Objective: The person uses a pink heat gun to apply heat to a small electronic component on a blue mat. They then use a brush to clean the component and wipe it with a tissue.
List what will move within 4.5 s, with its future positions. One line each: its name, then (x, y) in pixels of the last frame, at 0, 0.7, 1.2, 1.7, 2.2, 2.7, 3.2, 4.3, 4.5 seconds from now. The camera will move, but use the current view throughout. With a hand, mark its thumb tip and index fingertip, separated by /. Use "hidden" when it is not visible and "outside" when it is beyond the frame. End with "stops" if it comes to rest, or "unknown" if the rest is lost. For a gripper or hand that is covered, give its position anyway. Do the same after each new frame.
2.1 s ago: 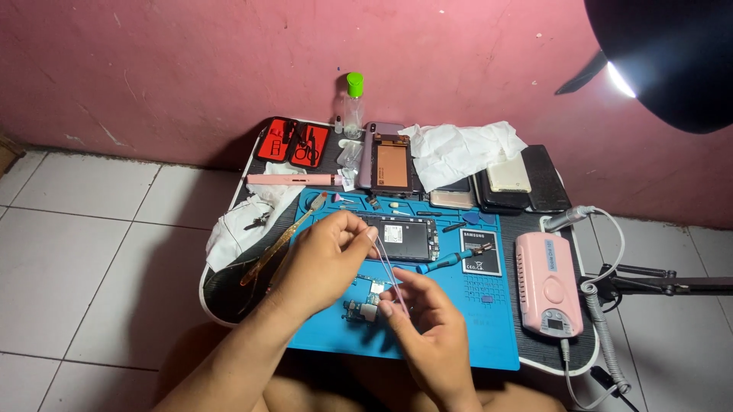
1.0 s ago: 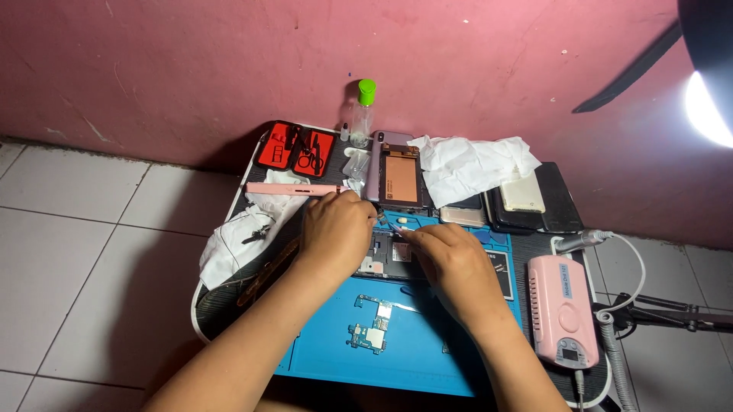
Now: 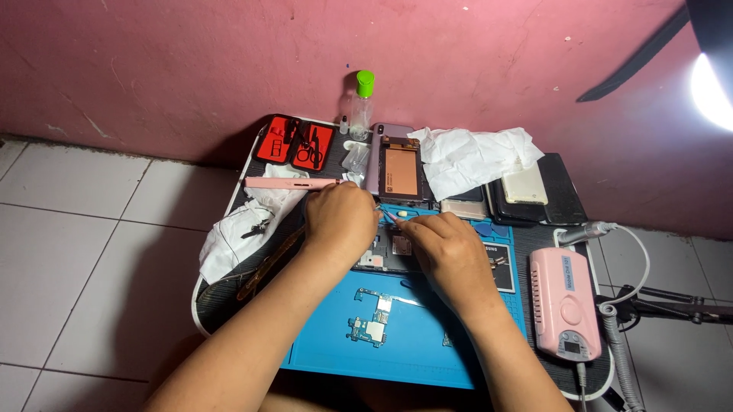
pink metal tweezers: (394, 221) (395, 223) (407, 226) (431, 248) (445, 269) (445, 290) (428, 341) (433, 344) (433, 345)
orange toothbrush: (271, 262) (271, 262) (271, 262) (271, 262) (271, 262) (271, 262) (271, 262) (269, 251) (330, 216)
tiny silver phone component: hidden hidden hidden (415, 228) (432, 242) (427, 263) (380, 292) (295, 348) (319, 356)
left hand: (370, 213)/(370, 214) (366, 210)/(371, 219) (368, 209)/(371, 208) (358, 208)/(362, 218) (421, 263)/(422, 235) (422, 273)/(421, 256) (373, 303)/(375, 283) (288, 364)/(293, 346) (312, 370)/(316, 354)
right hand: (416, 237)/(401, 227) (414, 239)/(400, 230) (425, 243)/(412, 236) (444, 269)/(435, 256) (460, 296)/(450, 286) (457, 318)/(453, 311) (435, 381)/(434, 359) (309, 235)/(303, 225) (380, 231)/(374, 211)

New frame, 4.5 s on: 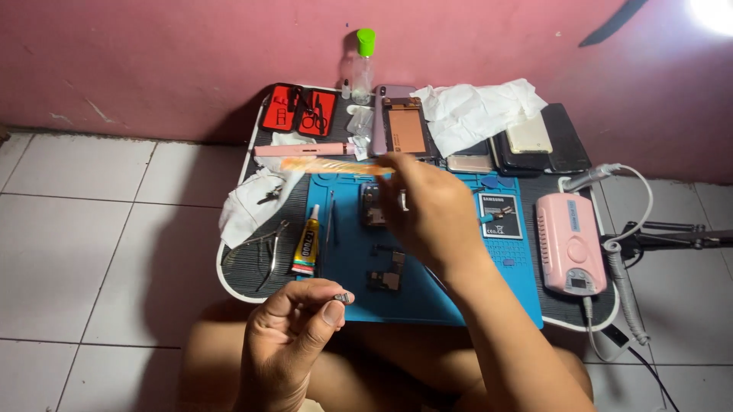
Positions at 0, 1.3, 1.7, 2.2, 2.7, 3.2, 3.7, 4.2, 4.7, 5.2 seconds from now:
orange toothbrush: (341, 167) (501, 213) (506, 249) (486, 250) (482, 250) (502, 231) (507, 220) (496, 223) (494, 228) (494, 229)
tiny silver phone component: (341, 298) (459, 244) (442, 236) (441, 232) (441, 225) (445, 220) (467, 224) (466, 223) (459, 221) (459, 218)
left hand: (336, 310)/(338, 297) (458, 253)/(457, 237) (442, 249)/(439, 230) (440, 242)/(435, 223) (442, 236)/(438, 220) (447, 231)/(443, 216) (464, 233)/(461, 220) (464, 231)/(462, 218) (459, 229)/(457, 216) (457, 227)/(455, 212)
right hand: (388, 182)/(381, 162) (471, 248)/(462, 235) (484, 266)/(492, 239) (478, 270)/(477, 232) (472, 273)/(477, 236) (488, 257)/(495, 220) (497, 253)/(495, 219) (489, 255)/(488, 218) (484, 259)/(483, 222) (484, 259)/(483, 224)

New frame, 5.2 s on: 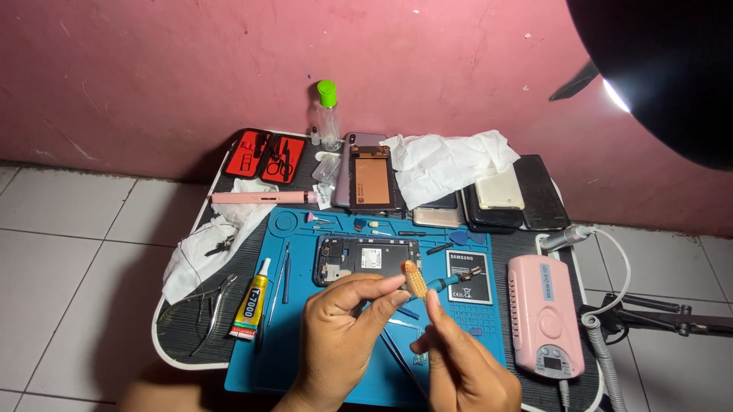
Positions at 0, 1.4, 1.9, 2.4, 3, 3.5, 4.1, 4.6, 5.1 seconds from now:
orange toothbrush: (429, 310) (435, 319) (476, 326) (455, 371) (443, 343) stops
large white tissue: (448, 165) (448, 165) (448, 165) (448, 165) (446, 159) (448, 161) (460, 153) (451, 178) (429, 200)
tiny silver phone component: (407, 286) (404, 284) (396, 298) (367, 357) (369, 343) (386, 293) (406, 255) (415, 217) (420, 242)
left hand: (404, 296)/(401, 279) (399, 294)/(397, 278) (391, 306)/(391, 292) (364, 364)/(368, 351) (365, 353)/(371, 333) (381, 304)/(387, 286) (400, 269)/(405, 245) (418, 225)/(414, 208) (421, 252)/(419, 236)
right hand: (435, 334)/(432, 294) (442, 340)/(440, 297) (471, 323)/(469, 298) (464, 355)/(462, 333) (415, 206)/(416, 193) (426, 190)/(430, 185) (474, 173)/(469, 173) (461, 186)/(458, 179) (448, 247)/(442, 235)

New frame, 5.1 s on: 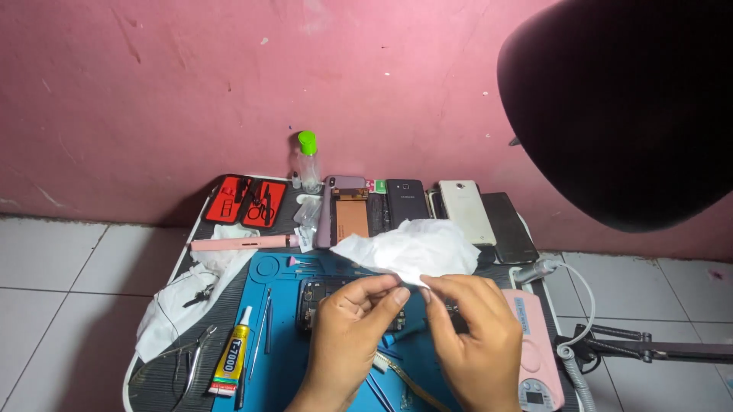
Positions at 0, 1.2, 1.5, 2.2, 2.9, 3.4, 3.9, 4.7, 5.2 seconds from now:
large white tissue: (410, 251) (403, 269) (420, 274) (414, 281) (418, 289) (418, 284) (416, 284) (408, 280) (452, 145)
tiny silver phone component: (403, 285) (402, 298) (403, 293) (408, 300) (410, 301) (408, 299) (409, 301) (401, 301) (354, 305)
left hand: (404, 295)/(401, 279) (406, 306)/(404, 291) (400, 301)/(402, 284) (409, 306)/(409, 291) (408, 308)/(408, 294) (406, 309)/(406, 292) (407, 309)/(408, 293) (397, 310)/(398, 296) (349, 314)/(350, 297)
right hand: (430, 292)/(423, 280) (420, 311)/(412, 297) (459, 295)/(464, 298) (426, 313)/(418, 299) (431, 316)/(426, 306) (432, 309)/(420, 299) (432, 310)/(417, 301) (435, 304)/(419, 290) (452, 197)/(439, 187)

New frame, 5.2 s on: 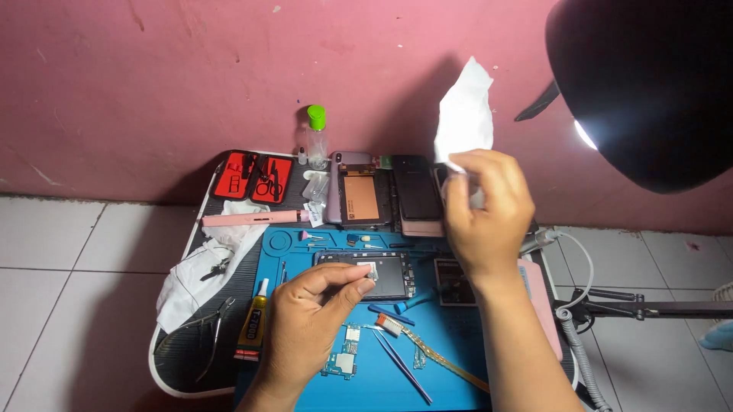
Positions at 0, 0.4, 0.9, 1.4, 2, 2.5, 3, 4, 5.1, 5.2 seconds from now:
orange toothbrush: (436, 357) (436, 357) (436, 357) (436, 357) (436, 357) (436, 357) (436, 357) (436, 357) (432, 297) (434, 304)
large white tissue: (464, 120) (410, 171) (408, 183) stops
tiny silver phone component: (372, 276) (345, 281) (386, 333) (376, 304) (322, 292) hidden hidden hidden hidden hidden
left hand: (368, 285)/(368, 269) (341, 294)/(342, 279) (382, 339)/(384, 326) (350, 317)/(351, 306) (312, 303)/(314, 291) (337, 368)/(313, 338) (359, 375)/(310, 318) (354, 242)/(331, 241) (382, 304)/(390, 303) (383, 311)/(386, 309)
right hand: (467, 171)/(454, 162) (414, 222)/(396, 189) (397, 332)/(386, 331) (388, 302)/(377, 300) (339, 291)/(337, 285) (337, 282)/(348, 290) (392, 307)/(395, 302) (433, 330)/(437, 314) (397, 305)/(395, 307) (394, 306)/(393, 314)

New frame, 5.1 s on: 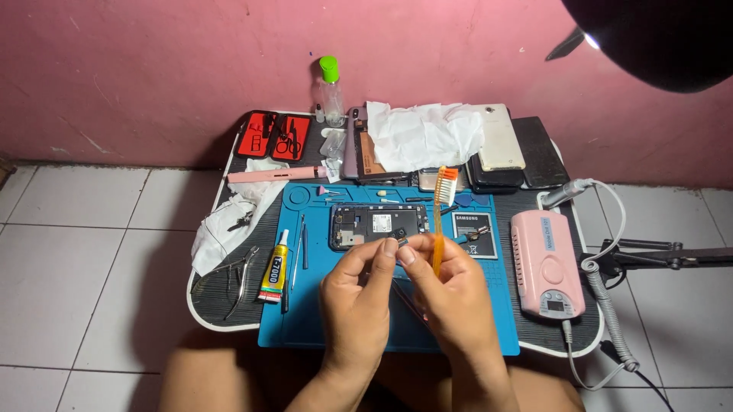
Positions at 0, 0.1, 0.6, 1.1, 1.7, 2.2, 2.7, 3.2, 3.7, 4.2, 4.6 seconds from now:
orange toothbrush: (439, 238) (441, 245) (452, 250) outside (452, 306) (430, 221) (436, 230) (404, 234) (399, 240) (410, 237) (403, 241)
small black phone component: (400, 238) (398, 239) (402, 262) (406, 353) (407, 276) (402, 245) (387, 231) (378, 218) (376, 219) (387, 226) (391, 228)
left hand: (391, 246)/(400, 248) (391, 253)/(396, 252) (385, 256)/(397, 234) (412, 400)/(410, 341) (410, 326)/(411, 263) (400, 253)/(404, 226) (392, 245)/(389, 218) (384, 231)/(376, 204) (382, 231)/(375, 204) (395, 238)/(388, 210) (398, 239)/(391, 212)
right hand: (408, 250)/(407, 253) (405, 252)/(404, 260) (415, 260)/(419, 273) (424, 344)/(433, 362) (422, 277)/(423, 291) (418, 247)/(422, 259) (438, 251)/(429, 233) (428, 277)/(420, 236) (429, 282)/(423, 246) (435, 275)/(431, 238) (427, 279)/(422, 241)

